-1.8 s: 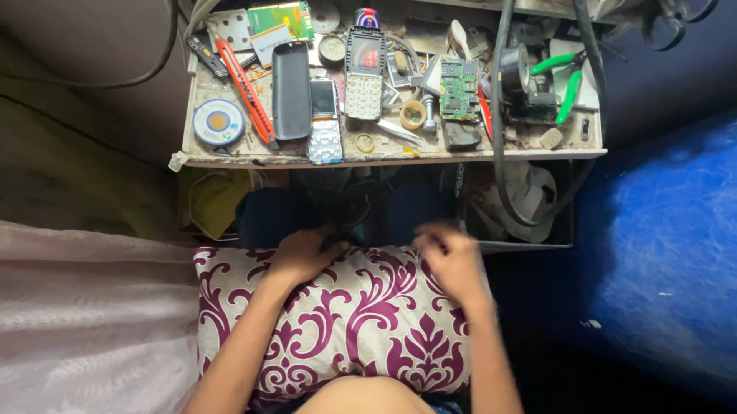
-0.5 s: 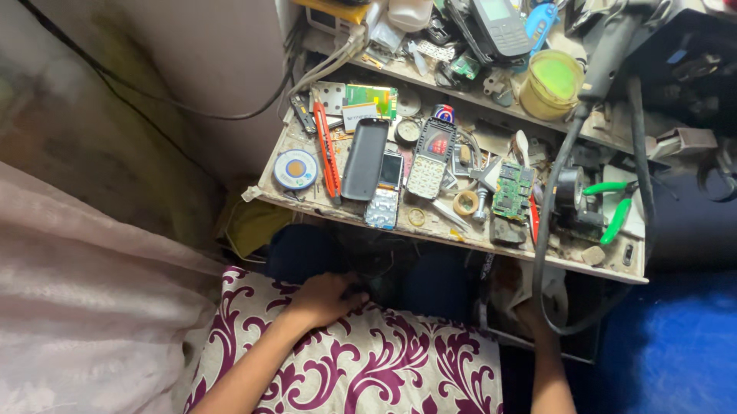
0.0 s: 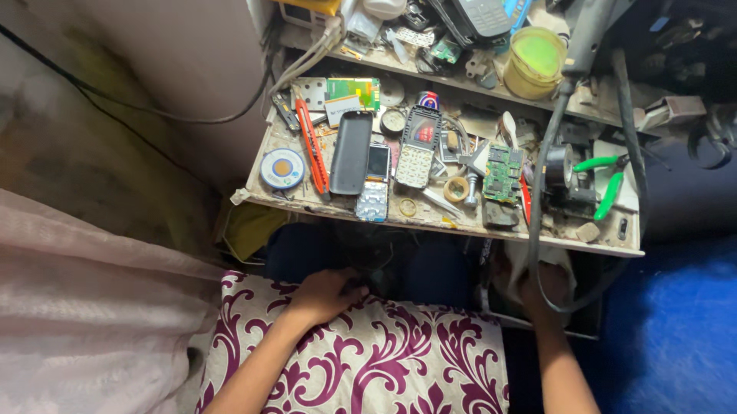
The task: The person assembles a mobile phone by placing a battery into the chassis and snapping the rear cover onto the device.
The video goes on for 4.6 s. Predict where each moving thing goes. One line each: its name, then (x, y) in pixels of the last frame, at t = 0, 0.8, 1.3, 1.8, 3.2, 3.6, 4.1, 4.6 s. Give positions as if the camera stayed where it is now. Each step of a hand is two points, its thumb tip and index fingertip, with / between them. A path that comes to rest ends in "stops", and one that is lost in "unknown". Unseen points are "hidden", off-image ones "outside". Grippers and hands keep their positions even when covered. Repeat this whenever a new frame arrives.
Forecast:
dark gray phone rear cover: (350, 153) (350, 153) (360, 141) (294, 136) (295, 184) (295, 184) (295, 184) (329, 176)
white plastic piece with holes: (536, 267) (541, 289) (534, 293) (545, 292) (530, 294) (534, 294) (531, 296) (513, 344)
left hand: (366, 292)/(358, 278) (369, 298)/(359, 285) (372, 301)/(360, 285) (374, 298)/(366, 282) (369, 301)/(364, 284) (372, 302)/(366, 284) (371, 304)/(368, 283) (345, 185)/(309, 164)
right hand: (525, 273)/(532, 274) (525, 286)/(529, 284) (530, 291)/(536, 292) (524, 283)/(531, 286) (531, 294)/(537, 301) (503, 281)/(509, 288) (504, 285)/(510, 293) (511, 309)/(518, 315)

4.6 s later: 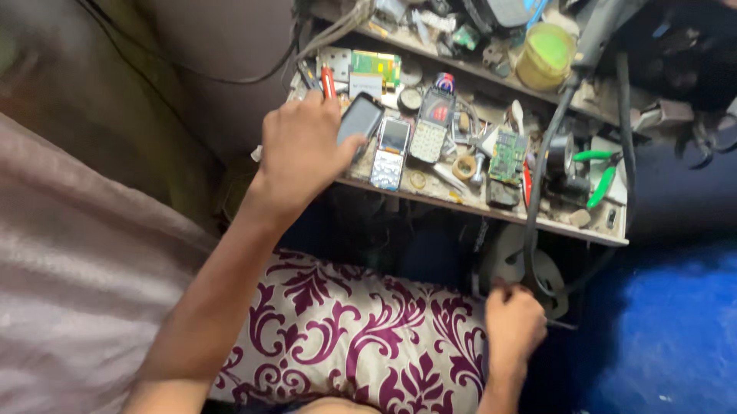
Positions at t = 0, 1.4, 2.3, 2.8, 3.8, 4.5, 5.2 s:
phone chassis with screen and circuit board: (390, 154) (390, 154) (388, 172) (401, 204) (376, 205) (389, 186) (394, 180)
black phone front housing with keypad: (432, 127) (432, 127) (432, 127) (432, 127) (430, 105) (467, 148) (495, 152)
dark gray phone rear cover: (359, 122) (346, 132) stops
left hand: (366, 141)/(335, 119) (362, 193)/(349, 186) (355, 183)/(372, 171) (368, 204)/(400, 166) (327, 204)/(361, 163) (344, 183)/(376, 150) (352, 179)/(381, 149)
right hand: (499, 284)/(504, 292) (367, 160)/(410, 140) (395, 187)/(389, 166) (416, 189)/(399, 188) (392, 122)/(432, 111) (481, 158)/(463, 144) (486, 166)/(472, 139)

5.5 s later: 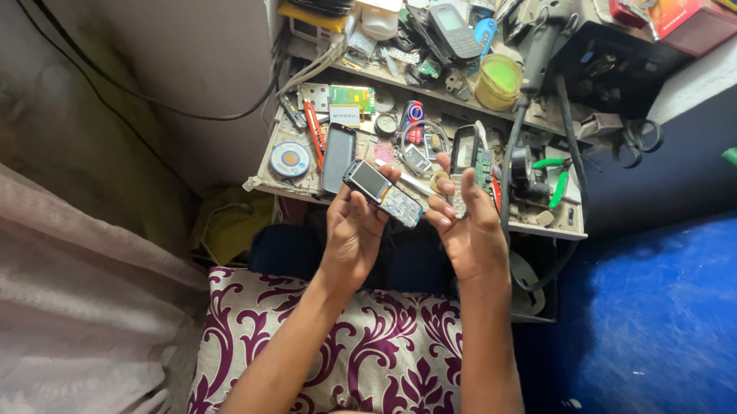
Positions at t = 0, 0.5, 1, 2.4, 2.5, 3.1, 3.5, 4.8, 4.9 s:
phone chassis with screen and circuit board: (383, 193) (373, 186) (349, 181) hidden hidden hidden hidden hidden hidden
black phone front housing with keypad: (463, 167) (409, 186) (390, 191) (385, 197) (382, 195) (391, 191) (394, 190) (401, 192) (400, 191)
left hand: (355, 194)/(373, 164) (354, 192)/(373, 162) (348, 199)/(373, 171) (361, 206)/(379, 168) (360, 205)/(378, 166) (370, 197)/(379, 155) (371, 192)/(385, 156) (377, 199)/(374, 156) (376, 198)/(372, 157)
right hand: (477, 170)/(440, 157) (389, 217)/(402, 149) (389, 216)/(391, 160) (391, 218)/(390, 174) (386, 217)/(386, 174) (392, 212)/(395, 172) (392, 206)/(401, 169) stops

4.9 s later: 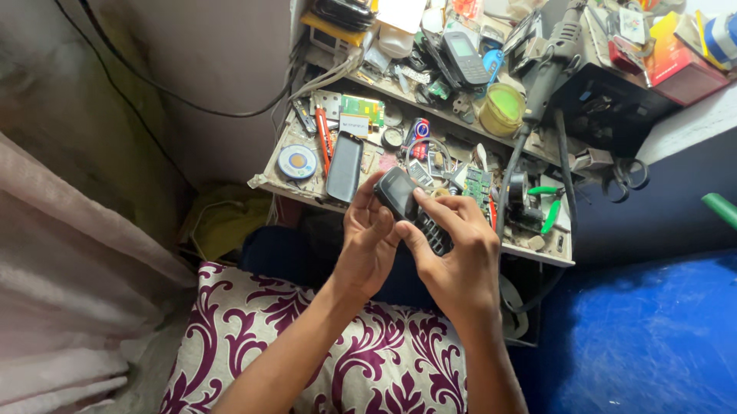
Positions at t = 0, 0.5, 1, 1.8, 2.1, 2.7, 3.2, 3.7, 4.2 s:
black phone front housing with keypad: (412, 209) (412, 212) (413, 207) (416, 205) (412, 209) (415, 179) (456, 165) (453, 158) (436, 183)
left hand: (386, 214)/(384, 174) (388, 213)/(387, 175) (395, 213)/(391, 171) (402, 217)/(397, 162) (389, 205)/(397, 159) (398, 168)/(388, 130) (423, 169)/(414, 140) (433, 172)/(410, 108) (418, 191)/(412, 141)
right hand: (403, 227)/(421, 189) (401, 228)/(417, 193) (408, 229)/(418, 195) (413, 233)/(425, 192) (404, 239)/(418, 191) (439, 203)/(440, 181) (475, 175)/(481, 161) (475, 182)/(482, 172) (425, 194)/(443, 163)

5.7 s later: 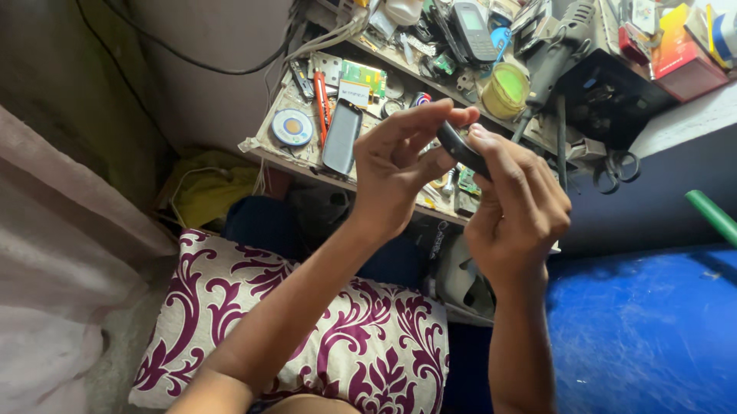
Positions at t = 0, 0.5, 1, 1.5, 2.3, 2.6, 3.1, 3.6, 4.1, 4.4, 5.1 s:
black phone front housing with keypad: (463, 149) (498, 154) (507, 141) (490, 135) (476, 134) (468, 136) (481, 154) (485, 159) (489, 166) (493, 171) (487, 179)
left hand: (454, 160)/(446, 127) (483, 163)/(484, 134) (485, 152)/(501, 135) (478, 145)/(477, 110) (455, 141)/(454, 123) (441, 140)/(438, 116) (457, 157)/(471, 144) (467, 157)/(470, 150) (478, 185)/(500, 181) (485, 187)/(498, 184) (474, 177)/(481, 170)
right hand: (491, 162)/(484, 134) (501, 174)/(519, 141) (520, 169)/(532, 151) (504, 131)/(524, 119) (491, 148)/(510, 137) (489, 152)/(514, 145) (482, 170)/(513, 164) (511, 174)/(522, 182) (505, 189)/(528, 189) (511, 192)/(524, 195) (500, 193)/(508, 192)

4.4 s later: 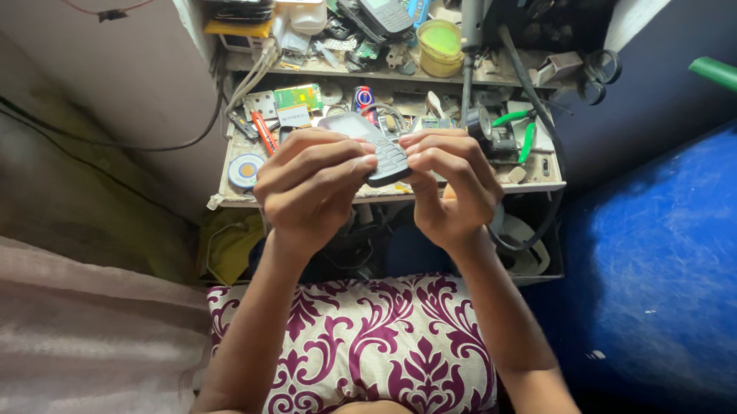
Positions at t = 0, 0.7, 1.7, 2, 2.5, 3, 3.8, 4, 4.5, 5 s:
phone chassis with screen and circuit board: hidden hidden hidden hidden hidden hidden (359, 240) (335, 240) (338, 238) (343, 238)
left hand: (373, 162)/(373, 157) (360, 157)/(350, 150) (364, 173)/(339, 145) (357, 162)/(338, 145) (368, 167)/(356, 151) (360, 172)/(341, 157) (329, 230)/(366, 223) (302, 234)/(348, 224) (309, 232)/(348, 218) (314, 228)/(358, 219)
right hand: (402, 157)/(416, 155) (388, 163)/(399, 157) (382, 149)/(398, 149) (377, 150)/(398, 137) (392, 149)/(400, 146) (405, 145)/(408, 140) (372, 196)/(373, 185) (368, 179)/(370, 170) (358, 184)/(354, 177) (358, 194)/(360, 181)

